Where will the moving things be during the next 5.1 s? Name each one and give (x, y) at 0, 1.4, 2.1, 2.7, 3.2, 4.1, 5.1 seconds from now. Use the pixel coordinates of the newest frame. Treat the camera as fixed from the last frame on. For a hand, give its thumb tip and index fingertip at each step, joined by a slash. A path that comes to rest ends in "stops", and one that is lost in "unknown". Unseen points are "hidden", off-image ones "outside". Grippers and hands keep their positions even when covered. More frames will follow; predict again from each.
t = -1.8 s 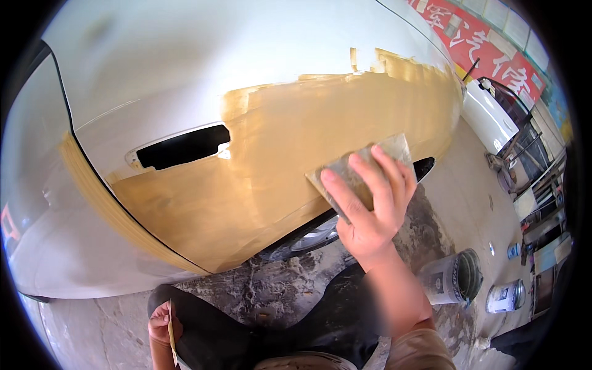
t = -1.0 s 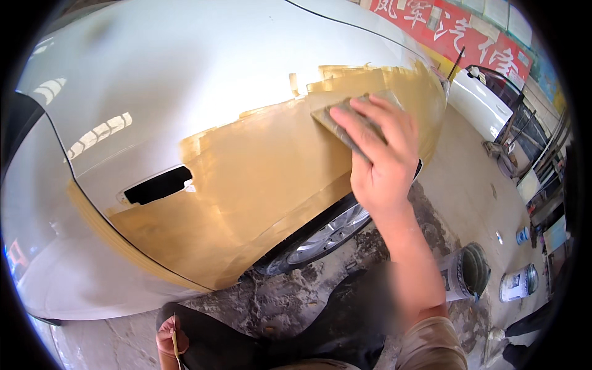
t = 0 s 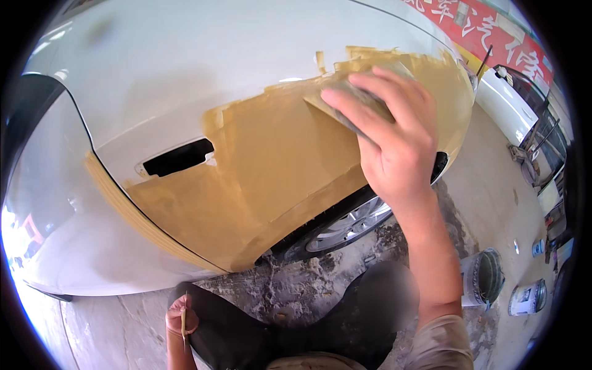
metal putty spreader: (359, 98) (387, 63) (407, 194) (379, 115) (431, 184) (400, 92) (425, 106)
right hand: (366, 123)/(336, 102) (403, 81)/(384, 62) (401, 204)/(394, 188) (374, 132)/(361, 117) (430, 197)/(428, 181) (408, 104)/(395, 85) (435, 119)/(425, 96)

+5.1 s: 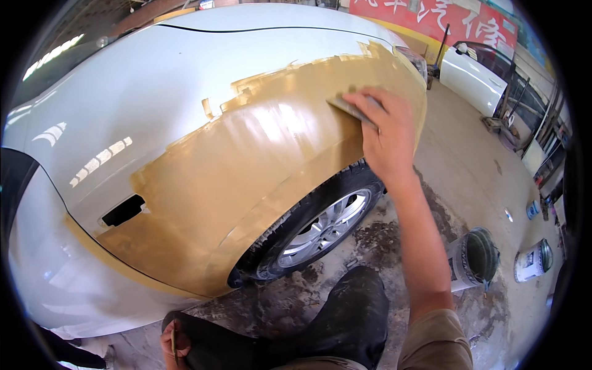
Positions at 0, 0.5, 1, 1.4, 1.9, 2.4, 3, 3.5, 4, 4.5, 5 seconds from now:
metal putty spreader: (356, 107) (394, 85) (382, 101) (402, 181) (366, 305) (411, 212) (393, 66) (405, 136) (371, 78) (375, 109) (365, 148)
metal scraper coated with yellow filler: (174, 344) (175, 338) (175, 338) (186, 340) (305, 310) (252, 325) (256, 347) (260, 355) (267, 358) (270, 352) (273, 351)
left hand: (171, 330)/(175, 326) (171, 326)/(175, 320) (168, 329)/(174, 325) (177, 331)/(180, 322) (262, 312)/(256, 298) (212, 324)/(208, 311) (221, 338)/(216, 328) (229, 344)/(224, 331) (235, 345)/(230, 333) (233, 341)/(231, 331) (238, 339)/(236, 329)
right hand: (371, 118)/(353, 98) (403, 100)/(387, 81) (391, 113)/(381, 95) (403, 192)/(401, 173) (384, 322)/(383, 297) (427, 218)/(422, 211) (406, 80)/(391, 65) (418, 141)/(409, 126) (393, 89)/(373, 74) (392, 123)/(375, 106) (367, 167)/(348, 152)

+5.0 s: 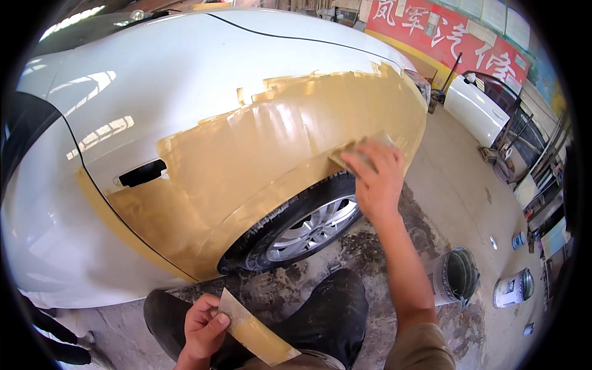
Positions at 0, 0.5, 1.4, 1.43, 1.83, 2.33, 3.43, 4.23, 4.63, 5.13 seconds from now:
metal putty spreader: (361, 154) (303, 106) (320, 273) (344, 247) (412, 151) (397, 148) (389, 159) (351, 257) (316, 298) (306, 258)
metal scraper coated with yellow filler: (256, 332) (264, 336) (212, 288) (209, 286) (209, 291) (216, 298) (224, 309) (280, 295) (254, 298) (183, 292)
left hand: (224, 317)/(223, 307) (233, 320)/(233, 312) (185, 282)/(181, 264) (182, 282)/(178, 264) (178, 289)/(176, 269) (187, 292)/(186, 279) (197, 299)/(194, 285) (239, 295)/(233, 280) (215, 299)/(210, 287) (169, 327)/(148, 322)
right hand: (360, 170)/(346, 155) (315, 119)/(293, 105) (333, 272)/(321, 261) (352, 253)/(343, 241) (415, 161)/(415, 150) (391, 159)/(400, 145) (387, 169)/(387, 155) (382, 265)/(374, 238) (312, 295)/(303, 287) (309, 265)/(300, 249)

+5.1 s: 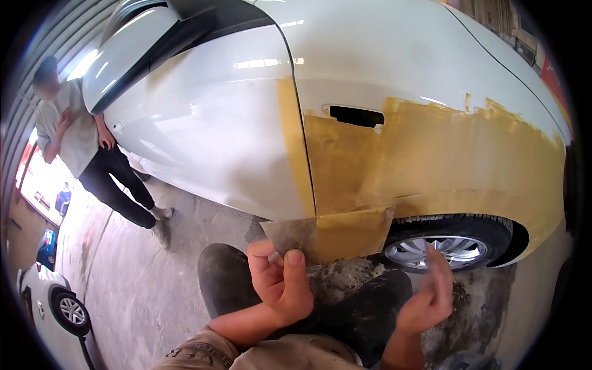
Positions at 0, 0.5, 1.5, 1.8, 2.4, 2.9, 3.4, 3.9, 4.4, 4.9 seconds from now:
metal putty spreader: (433, 273) (373, 243) (413, 143) (406, 155) (349, 152) (343, 145) (351, 157) (350, 165) (363, 177) (359, 177)
metal scraper coated with yellow filler: (331, 237) (311, 243) (242, 139) (234, 140) (242, 154) (230, 178) (246, 152) (242, 154) (243, 141) (239, 146)
left hand: (292, 257)/(275, 242) (283, 275)/(268, 252) (205, 154)/(198, 134) (213, 153)/(198, 141) (223, 155)/(195, 144) (214, 162)/(183, 153) (210, 160)/(201, 141) (228, 155)/(197, 149) (205, 156)/(196, 139) (215, 154)/(195, 148)
right hand: (431, 280)/(434, 262) (354, 274)/(340, 255) (403, 164)/(389, 141) (399, 172)/(384, 149) (346, 175)/(332, 138) (336, 164)/(331, 126) (348, 179)/(334, 141) (343, 174)/(331, 150) (357, 197)/(342, 167) (350, 185)/(339, 165)

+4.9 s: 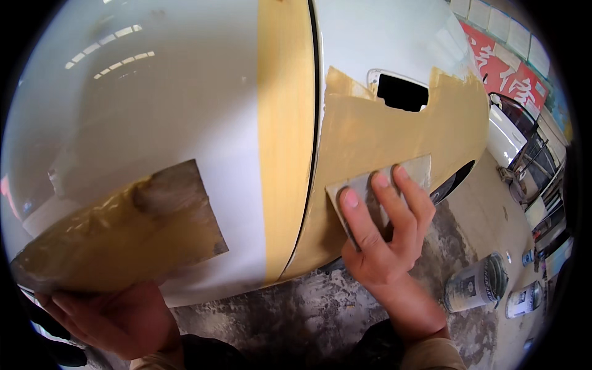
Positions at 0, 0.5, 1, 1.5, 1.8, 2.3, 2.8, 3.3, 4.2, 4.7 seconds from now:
metal putty spreader: (379, 196) (385, 236) (427, 148) (398, 216) (418, 225) (439, 162) (435, 207) (427, 199) (427, 200) (411, 80)
metal scraper coated with yellow filler: (125, 236) (126, 212) (122, 239) (106, 236) (124, 212) (127, 219) (128, 206) (110, 188) (123, 221) (140, 241)
left hand: (93, 268)/(54, 282) (93, 275)/(48, 258) (95, 257)/(50, 267) (91, 252)/(53, 260) (93, 267)/(62, 252) (81, 279)/(61, 250) (95, 253)/(64, 249) (88, 234)/(53, 239) (71, 292)/(42, 245) (87, 297)/(46, 259)
right hand: (359, 215)/(342, 193) (368, 250)/(354, 233) (416, 164)/(410, 134) (376, 235)/(369, 223) (405, 242)/(394, 227) (435, 177)/(424, 154) (418, 226)/(410, 218) (408, 213)/(403, 208) (410, 233)/(400, 206) (405, 154)/(372, 170)

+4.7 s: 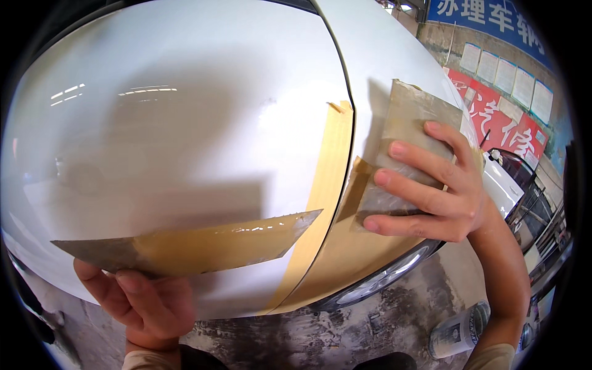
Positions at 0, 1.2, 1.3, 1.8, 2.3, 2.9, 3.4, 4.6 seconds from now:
metal putty spreader: (409, 157) (427, 175) (427, 172) (402, 190) (388, 192) (414, 199) (385, 206) (433, 230)
metal scraper coated with yellow filler: (190, 247) (191, 241) (193, 239) (193, 231) (208, 222) (214, 204) (207, 191) (197, 226)
left hand: (119, 284)/(84, 238) (111, 273)/(87, 232) (114, 271)/(89, 232) (113, 270)/(82, 227) (110, 260)/(80, 216) (117, 261)/(89, 217) (109, 267)/(82, 225) (128, 270)/(99, 231)
right hand: (398, 210)/(374, 220) (410, 222)/(392, 227) (408, 223)/(391, 231) (374, 244)/(364, 247) (356, 246)/(348, 237) (392, 242)/(383, 240) (350, 259)/(344, 254) (408, 265)/(399, 267)

